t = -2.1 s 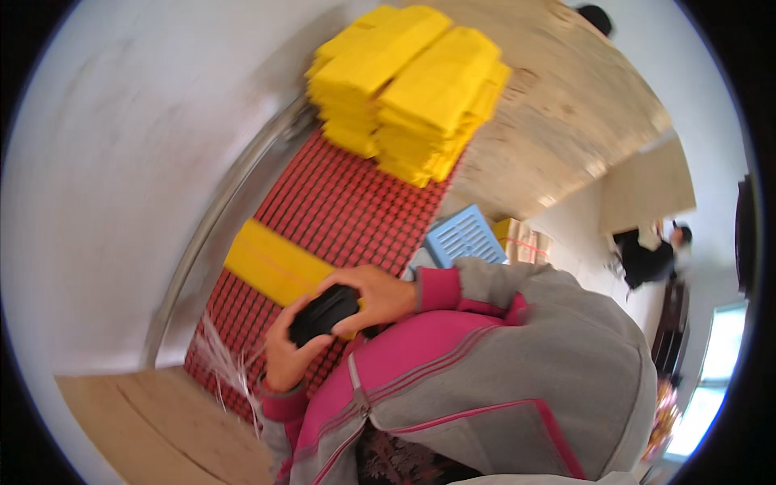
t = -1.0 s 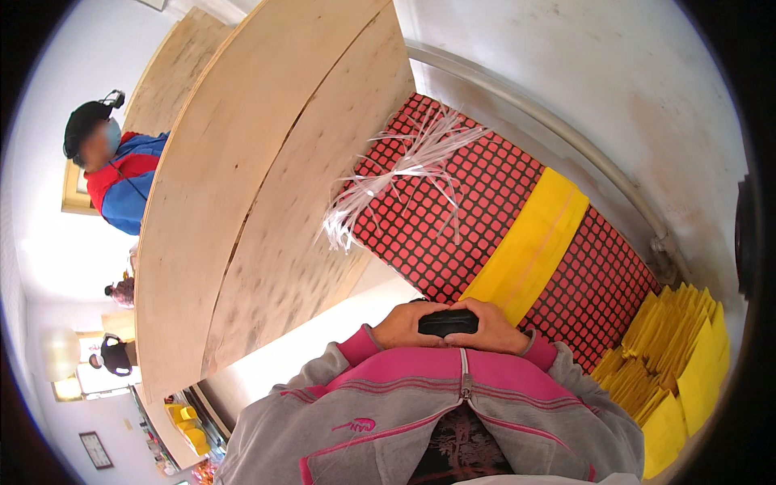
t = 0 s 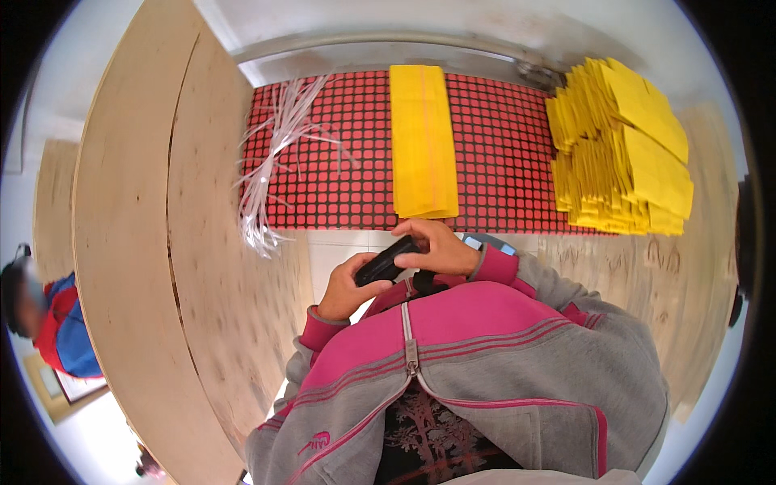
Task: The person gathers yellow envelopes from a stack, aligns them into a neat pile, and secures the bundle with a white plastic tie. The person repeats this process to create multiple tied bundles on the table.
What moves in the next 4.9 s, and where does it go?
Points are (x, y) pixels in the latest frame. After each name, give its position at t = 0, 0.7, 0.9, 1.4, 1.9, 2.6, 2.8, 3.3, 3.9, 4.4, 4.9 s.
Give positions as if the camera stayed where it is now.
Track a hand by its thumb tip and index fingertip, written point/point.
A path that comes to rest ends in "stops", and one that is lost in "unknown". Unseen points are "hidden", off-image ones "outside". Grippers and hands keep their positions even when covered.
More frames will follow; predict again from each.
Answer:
black handheld device: (387, 261) (323, 276) (307, 277) (319, 280) (306, 210) (270, 150) (277, 157) (281, 156) (278, 159) stops
left hand: (388, 284)/(381, 261) (311, 280)/(325, 283) (296, 282)/(313, 283) (310, 284)/(323, 285) (317, 220)/(297, 215) (283, 157)/(263, 162) (291, 165)/(264, 162) (292, 161)/(266, 160) (292, 166)/(267, 164) stops
right hand: (400, 264)/(397, 239) (472, 191)/(465, 198) (474, 174)/(464, 182) (456, 160)/(454, 159) (491, 181)/(499, 169) (492, 185)/(500, 171) (492, 185)/(500, 171) (492, 187)/(500, 173) (489, 189)/(498, 174) stops

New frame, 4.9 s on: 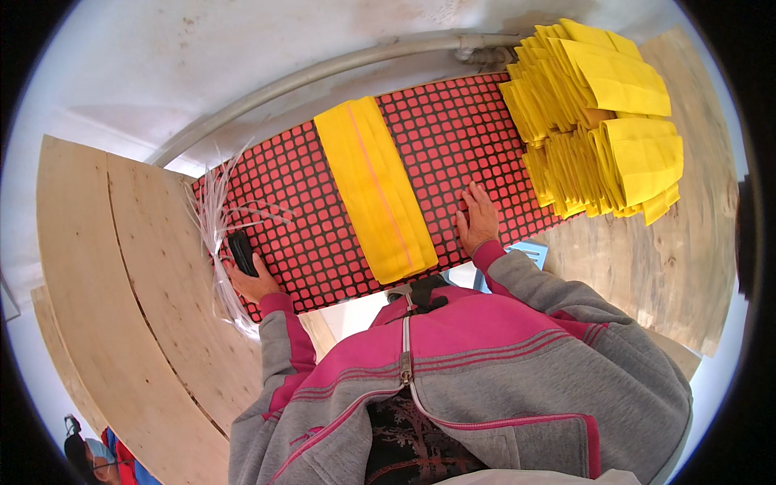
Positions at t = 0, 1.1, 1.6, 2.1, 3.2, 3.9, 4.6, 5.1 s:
black handheld device: (242, 253) (240, 251) (247, 249) (302, 266) (407, 332) (428, 343) (470, 366) (481, 368)
left hand: (255, 255)/(233, 262) (254, 252)/(230, 259) (264, 252)/(238, 258) (314, 278)/(286, 268) (404, 348)/(413, 321) (416, 333)/(421, 328) (461, 351)/(463, 352) (473, 357)/(471, 358)
right hand: (461, 213)/(466, 192) (460, 213)/(466, 192) (459, 208)/(465, 190) (459, 205)/(465, 187) (414, 321)/(411, 318) (438, 349)/(438, 336) (476, 384)/(476, 365) (488, 381)/(486, 365)

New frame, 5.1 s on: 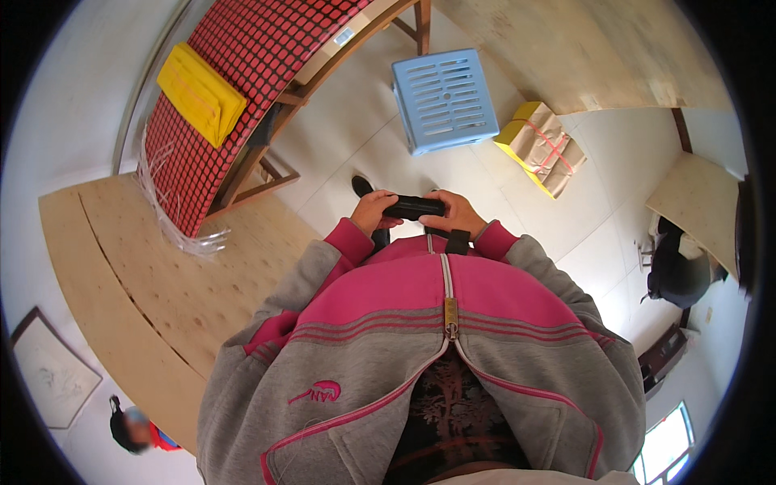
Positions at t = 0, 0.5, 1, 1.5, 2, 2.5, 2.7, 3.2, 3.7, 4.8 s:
black handheld device: (412, 207) (351, 229) (246, 196) hidden hidden hidden hidden hidden hidden hidden
left hand: (394, 196)/(398, 199) (344, 225)/(348, 223) (245, 205)/(245, 205) (249, 198)/(251, 198) (254, 192)/(255, 192) (265, 199)/(265, 197) (250, 196)/(250, 194) (202, 137)/(207, 136) (202, 126)/(210, 129) (209, 117)/(215, 126)
right hand: (423, 221)/(423, 204) (416, 170)/(418, 152) (297, 33)/(303, 23) (299, 24)/(307, 19) (304, 23)/(310, 18) (303, 23)/(310, 19) (303, 23)/(309, 19) (303, 25)/(309, 20) (301, 32)/(306, 29) (240, 52)/(241, 42)

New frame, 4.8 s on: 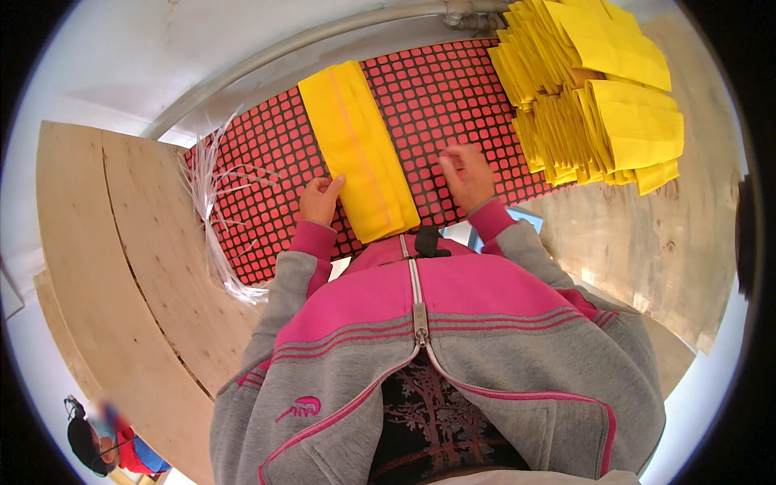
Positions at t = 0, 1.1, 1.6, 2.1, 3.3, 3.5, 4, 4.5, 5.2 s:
yellow envelope: (637, 122) (637, 122) (637, 122) (637, 122) (637, 122) (637, 122) (632, 118) (675, 141) (381, 124)
left hand: (339, 177)/(332, 183) (345, 160)/(354, 162) (364, 154)/(362, 143) (361, 158)/(357, 152) (342, 159)/(341, 152) (341, 157)/(340, 151) (341, 158)/(339, 150) (343, 159)/(341, 151) (353, 159)/(349, 154)
right hand: (441, 165)/(447, 154) (390, 168)/(388, 143) (397, 146)/(390, 137) (395, 149)/(390, 139) (677, 170)/(669, 164) (673, 157)/(665, 159) (662, 125)/(658, 126) (697, 139)/(693, 136) (403, 84)/(391, 73)

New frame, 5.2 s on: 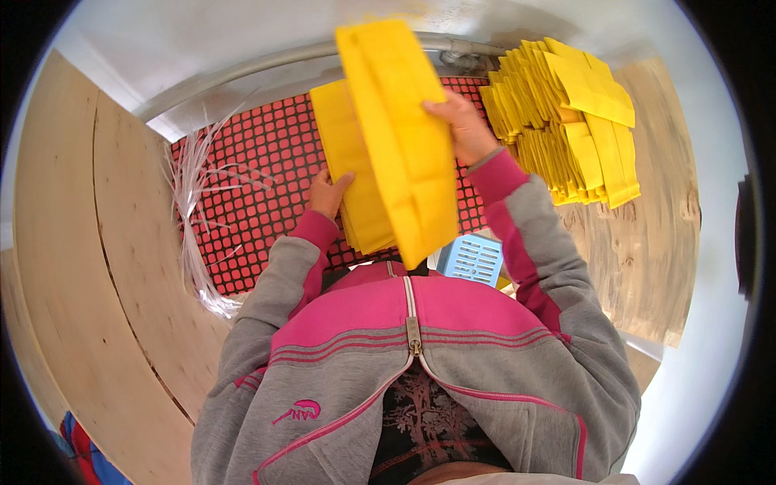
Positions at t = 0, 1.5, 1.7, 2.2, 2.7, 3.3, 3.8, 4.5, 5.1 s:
small pile of yellow envelopes: (348, 164) (338, 173) (337, 175) (336, 174) hidden hidden hidden hidden hidden
yellow envelope: (403, 136) (369, 162) (369, 162) (366, 160) (364, 162) (351, 164) (349, 163) (356, 162) (362, 162)
yellow envelope: (590, 87) (590, 87) (590, 87) (590, 87) (590, 87) (590, 87) (576, 85) (588, 88) (476, 87)
left hand: (349, 173)/(343, 169) (342, 172)/(346, 171) (340, 173)/(344, 172) (348, 178)/(347, 171) (337, 174)/(343, 173) (332, 174)/(337, 170) (329, 173)/(337, 170) (334, 176)/(339, 171) (339, 174)/(342, 173)
right hand: (429, 103)/(415, 93) (376, 135)/(373, 134) (376, 134)/(372, 134) (376, 134)/(376, 134) (379, 127)/(377, 121) (513, 155)/(506, 138) (614, 110)/(607, 119) (622, 88)/(618, 86) (513, 51)/(493, 38)

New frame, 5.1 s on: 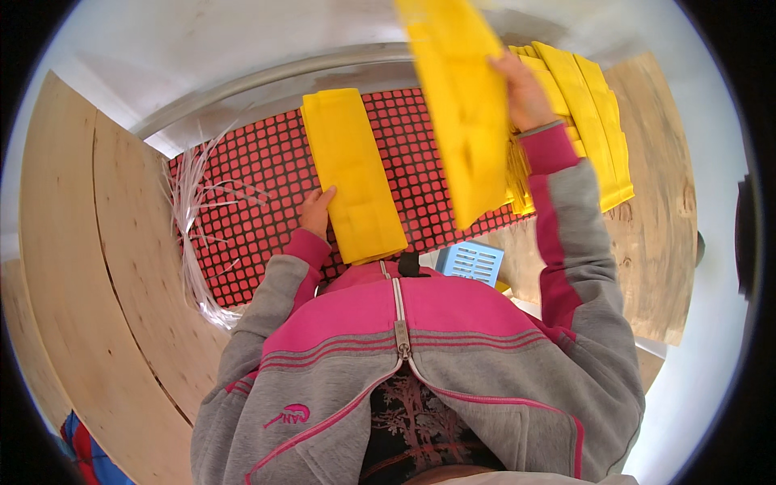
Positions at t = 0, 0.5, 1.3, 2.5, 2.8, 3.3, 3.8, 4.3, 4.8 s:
yellow envelope: (462, 97) (363, 169) (357, 171) (342, 174) (341, 175) (334, 177) stops
yellow envelope: (605, 115) (605, 115) (605, 115) (605, 115) (605, 115) (602, 113) (609, 115) (612, 124) (650, 142)
right hand: (495, 60)/(476, 47) (378, 140)/(367, 135) (370, 148)/(365, 147) (617, 137)/(617, 136) (609, 127)/(616, 130) (601, 124)/(613, 123) (604, 124)/(613, 119) (613, 126)/(612, 121) (653, 126)/(649, 123)

